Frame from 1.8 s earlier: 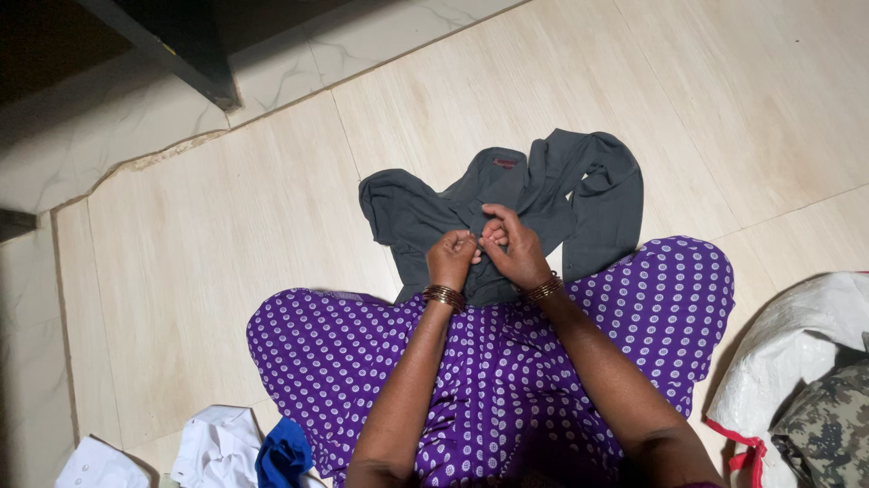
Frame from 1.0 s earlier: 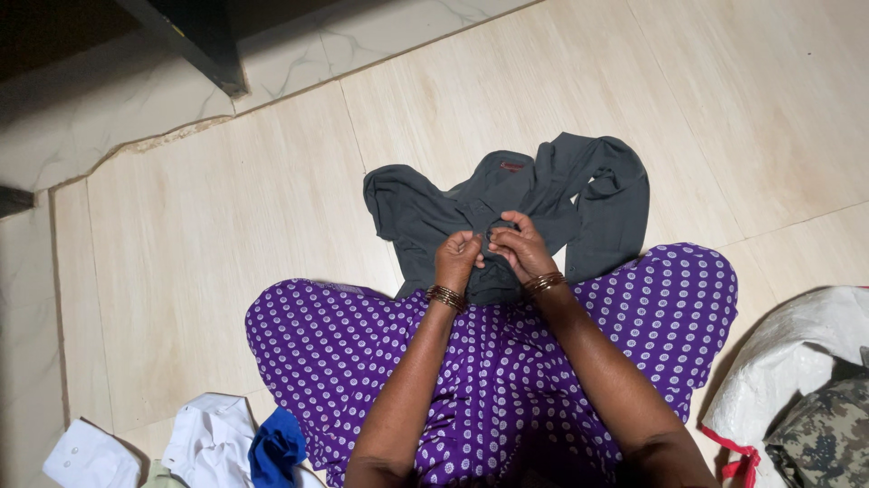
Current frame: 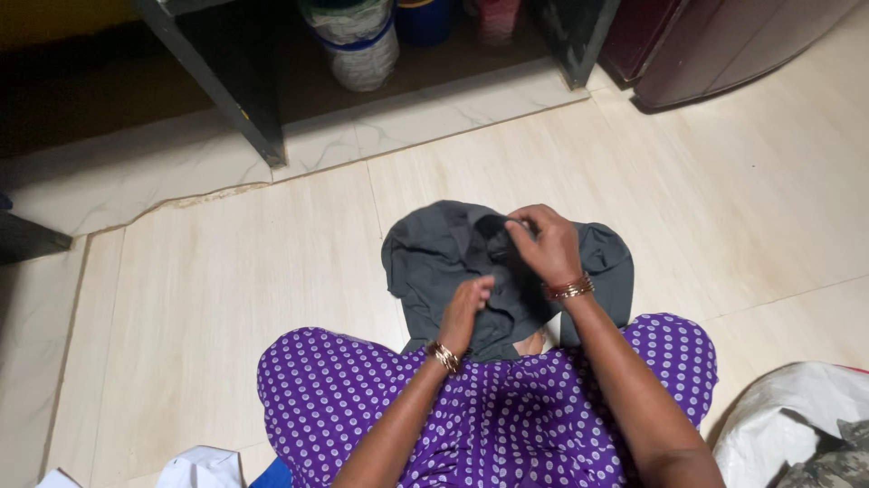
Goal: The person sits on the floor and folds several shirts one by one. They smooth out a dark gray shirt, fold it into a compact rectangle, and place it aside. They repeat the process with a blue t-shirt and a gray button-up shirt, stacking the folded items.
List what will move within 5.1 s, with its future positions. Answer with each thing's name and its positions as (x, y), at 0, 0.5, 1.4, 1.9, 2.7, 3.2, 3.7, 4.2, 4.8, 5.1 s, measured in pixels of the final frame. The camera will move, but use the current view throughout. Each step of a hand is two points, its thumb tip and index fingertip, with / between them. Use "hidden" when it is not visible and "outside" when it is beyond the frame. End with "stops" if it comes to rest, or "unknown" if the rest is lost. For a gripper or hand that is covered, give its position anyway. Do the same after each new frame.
dark gray long-sleeved shirt: (502, 278) (470, 293) (529, 91) (498, 221) (494, 222) (512, 202) (512, 208) (494, 219) (496, 205) (503, 207)
left hand: (474, 285)/(491, 282) (392, 203)/(403, 193) outside (379, 278)/(402, 278) (403, 291)/(405, 287) (425, 274)/(420, 275) (427, 267)/(420, 266) (425, 288)/(426, 284) stops
right hand: (511, 224)/(515, 219) (539, 296)/(538, 234) outside (482, 356)/(459, 345) (497, 322)/(488, 304) (505, 297)/(497, 281) (505, 304)/(500, 292) (502, 321)/(497, 310) (498, 317)/(496, 300) (496, 318)/(493, 300)

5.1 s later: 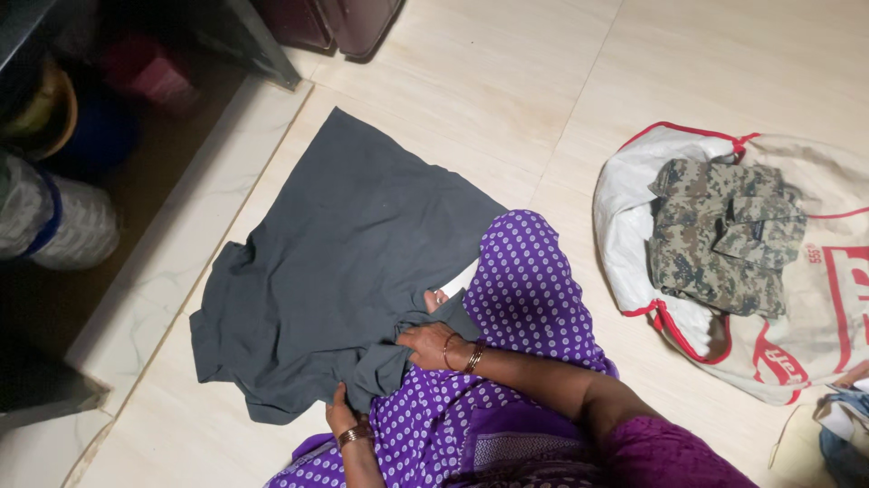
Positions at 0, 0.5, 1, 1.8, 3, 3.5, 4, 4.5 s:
dark gray long-sleeved shirt: (346, 258) (341, 261) (338, 278) (338, 287) (381, 312) (376, 309) (370, 305) (391, 313)
left hand: (341, 381)/(339, 374) (348, 389)/(336, 388) (366, 389)/(350, 396) (364, 376)/(347, 379) (421, 440)/(370, 431) (371, 434)/(347, 423) (382, 417)/(380, 421) (362, 426)/(348, 404)
right hand: (415, 356)/(401, 343) (405, 337)/(388, 325) (398, 359)/(381, 340) (404, 389)/(412, 374) (452, 444)/(433, 435) (474, 454)/(459, 439) (438, 415)/(418, 396) (432, 411)/(426, 398)

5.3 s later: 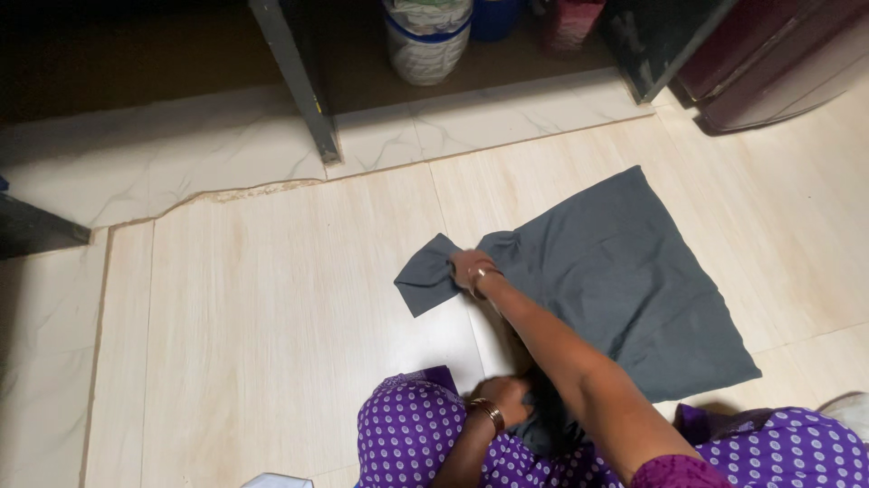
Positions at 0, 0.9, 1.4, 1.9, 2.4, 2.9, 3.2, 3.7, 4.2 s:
dark gray long-sleeved shirt: (604, 291) (571, 260) (572, 255) (578, 258) (586, 287) (597, 286) (597, 300) (573, 296) (561, 285)
left hand: (523, 401)/(518, 392) (502, 325)/(478, 297) (480, 297)/(464, 271) (483, 305)/(467, 279) (527, 406)/(531, 382) (550, 454)/(560, 390) (588, 463)/(600, 415) (567, 443)/(559, 438) (577, 424)/(569, 425)
right hand: (456, 272)/(449, 259) (662, 325)/(685, 309) (674, 314)/(696, 301) (677, 321)/(701, 305) (660, 403)/(674, 369) (719, 372)/(708, 372) outside (686, 362)/(690, 354) (722, 350)/(755, 349)

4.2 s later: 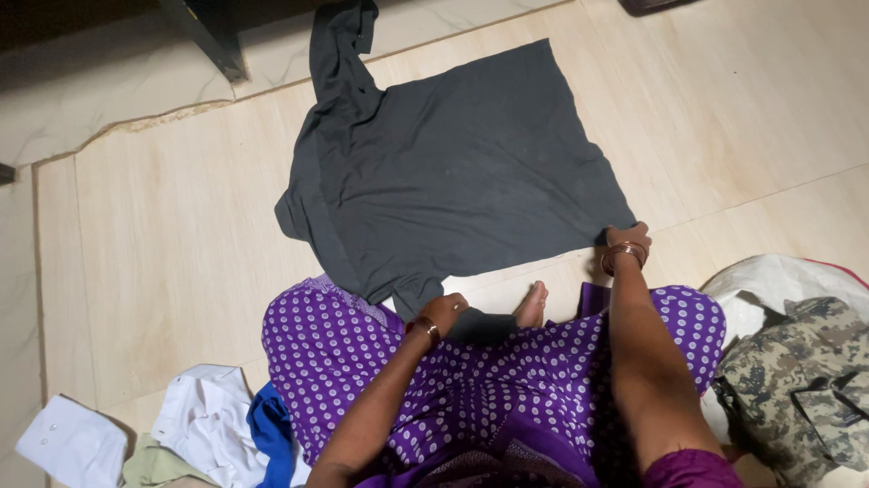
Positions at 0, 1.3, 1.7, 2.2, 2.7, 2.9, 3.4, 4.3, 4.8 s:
dark gray long-sleeved shirt: (455, 183) (463, 181) (466, 182) (468, 180) (460, 180) (447, 211) (463, 106) (493, 192) (489, 188)
left hand: (466, 302)/(464, 305) (437, 289)/(439, 281) (438, 291)/(439, 282) (439, 293)/(440, 284) (416, 272)/(419, 269) (409, 313)/(418, 307) (279, 198)/(281, 181) (411, 319)/(415, 308) (434, 320)/(425, 311)
right hand: (607, 228)/(640, 225) (630, 236)/(630, 240) (632, 236)/(629, 239) (627, 235)/(623, 236) (623, 225)/(620, 228) (614, 221)/(612, 223) (761, 88)/(776, 74) (681, 231)/(680, 235) (706, 222)/(729, 217)

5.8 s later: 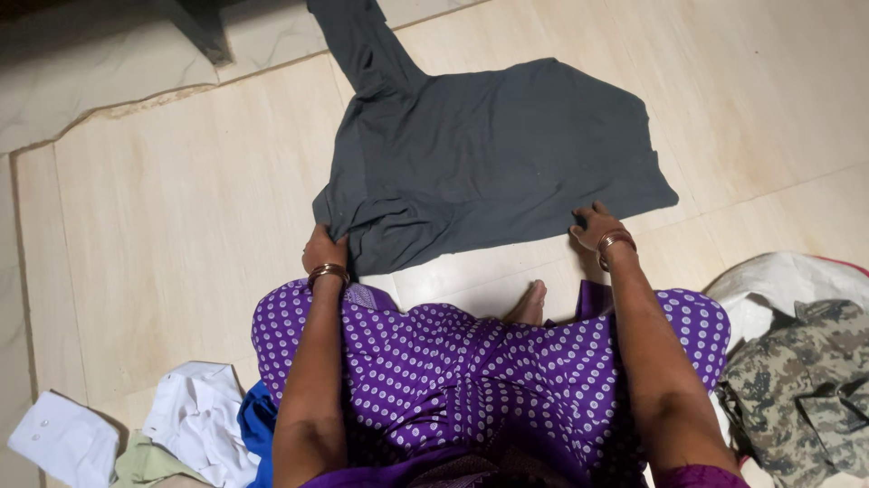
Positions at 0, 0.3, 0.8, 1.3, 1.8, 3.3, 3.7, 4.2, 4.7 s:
dark gray long-sleeved shirt: (489, 163) (493, 173) (499, 173) (506, 172) (514, 176) (496, 184) (474, 181) (466, 169) (475, 191)
left hand: (348, 235)/(327, 228) (327, 187)/(322, 183) (341, 153)/(293, 121) (379, 244)/(366, 241) (377, 255)/(371, 252) (465, 389)/(447, 390) (376, 269)/(353, 244) (370, 275)/(354, 266) (363, 277)/(352, 269)
right hand: (574, 229)/(577, 210) (570, 226)/(575, 212) (547, 242)/(549, 226) (538, 267)/(538, 238) (545, 271)/(546, 239) (482, 294)/(477, 271) (471, 297)/(469, 269) (431, 231)/(449, 236) (712, 167)/(717, 168)

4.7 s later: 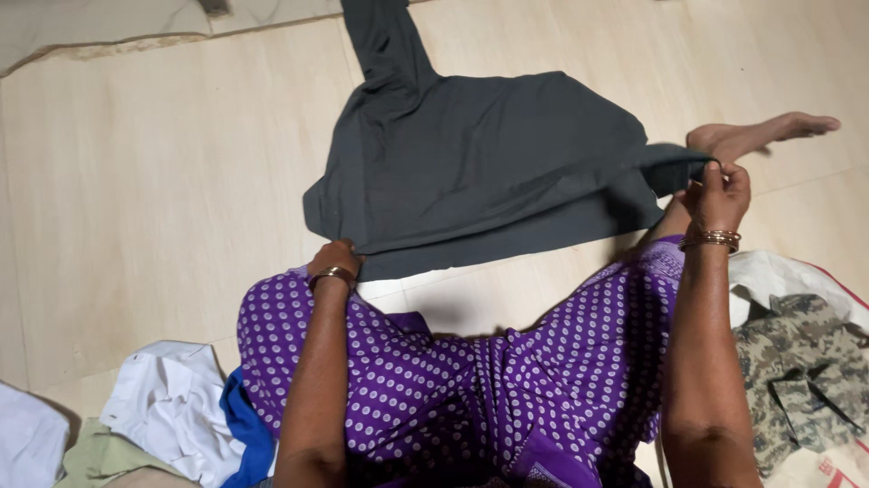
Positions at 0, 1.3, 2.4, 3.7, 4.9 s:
dark gray long-sleeved shirt: (482, 174) (490, 159) (484, 165) (484, 177) (461, 170)
left hand: (367, 258)/(353, 249) (381, 247)/(368, 235) (384, 254)/(373, 259) (456, 252)/(451, 220) (475, 218)/(466, 190)
right hand: (711, 164)/(714, 165) (633, 222)/(635, 217) (594, 229)/(593, 220) (534, 252)/(539, 224) (618, 126)/(624, 126)

